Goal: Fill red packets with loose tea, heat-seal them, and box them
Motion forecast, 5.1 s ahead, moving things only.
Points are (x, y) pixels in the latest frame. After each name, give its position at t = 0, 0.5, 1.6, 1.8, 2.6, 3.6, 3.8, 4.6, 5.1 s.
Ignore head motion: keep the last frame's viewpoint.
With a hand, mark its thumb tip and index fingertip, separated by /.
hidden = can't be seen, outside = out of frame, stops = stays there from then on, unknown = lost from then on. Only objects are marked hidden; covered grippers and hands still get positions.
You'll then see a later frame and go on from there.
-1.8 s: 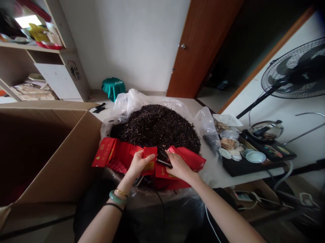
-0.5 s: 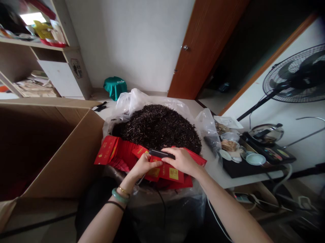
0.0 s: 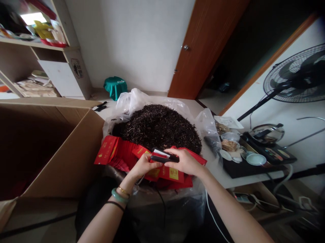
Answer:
black handheld heat sealer: (166, 157) (164, 156) (171, 159) (170, 158) (177, 161) (177, 161) (177, 161) (179, 161) (195, 170)
left hand: (164, 165)/(165, 162) (164, 163)/(164, 161) (156, 150)/(157, 156) (157, 151)/(157, 159) (154, 151)/(146, 163) (79, 145)/(74, 142) (149, 158)/(149, 153) (159, 168)/(163, 167) (161, 170)/(165, 168)
right hand: (165, 164)/(161, 151) (164, 161)/(160, 154) (171, 163)/(170, 153) (167, 157)/(165, 153) (175, 154)/(174, 158) (190, 156)/(188, 156) (185, 160)/(183, 159) (180, 166)/(179, 166) (190, 171)/(189, 166)

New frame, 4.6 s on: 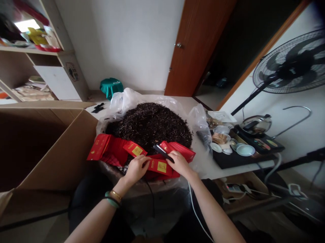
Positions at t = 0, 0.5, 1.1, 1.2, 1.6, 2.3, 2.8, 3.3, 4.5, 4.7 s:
black handheld heat sealer: (165, 153) (169, 157) (163, 177) (162, 177) (160, 175) (164, 168) (163, 164) (161, 161) (162, 155) (162, 154)
right hand: (168, 159)/(168, 159) (172, 161)/(172, 156) (175, 168)/(167, 171) (175, 166)/(166, 173) (172, 164)/(163, 175) (173, 162)/(169, 170) (171, 161)/(168, 164) (170, 161)/(169, 168) (169, 163)/(168, 157) (169, 163)/(167, 156)

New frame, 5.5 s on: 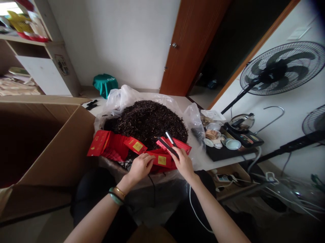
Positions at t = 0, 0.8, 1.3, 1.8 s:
black handheld heat sealer: (170, 145) (167, 148) (164, 150) (173, 143)
right hand: (172, 153)/(171, 148) (170, 156)/(169, 151) (169, 159)/(168, 154) (177, 147)/(176, 144)

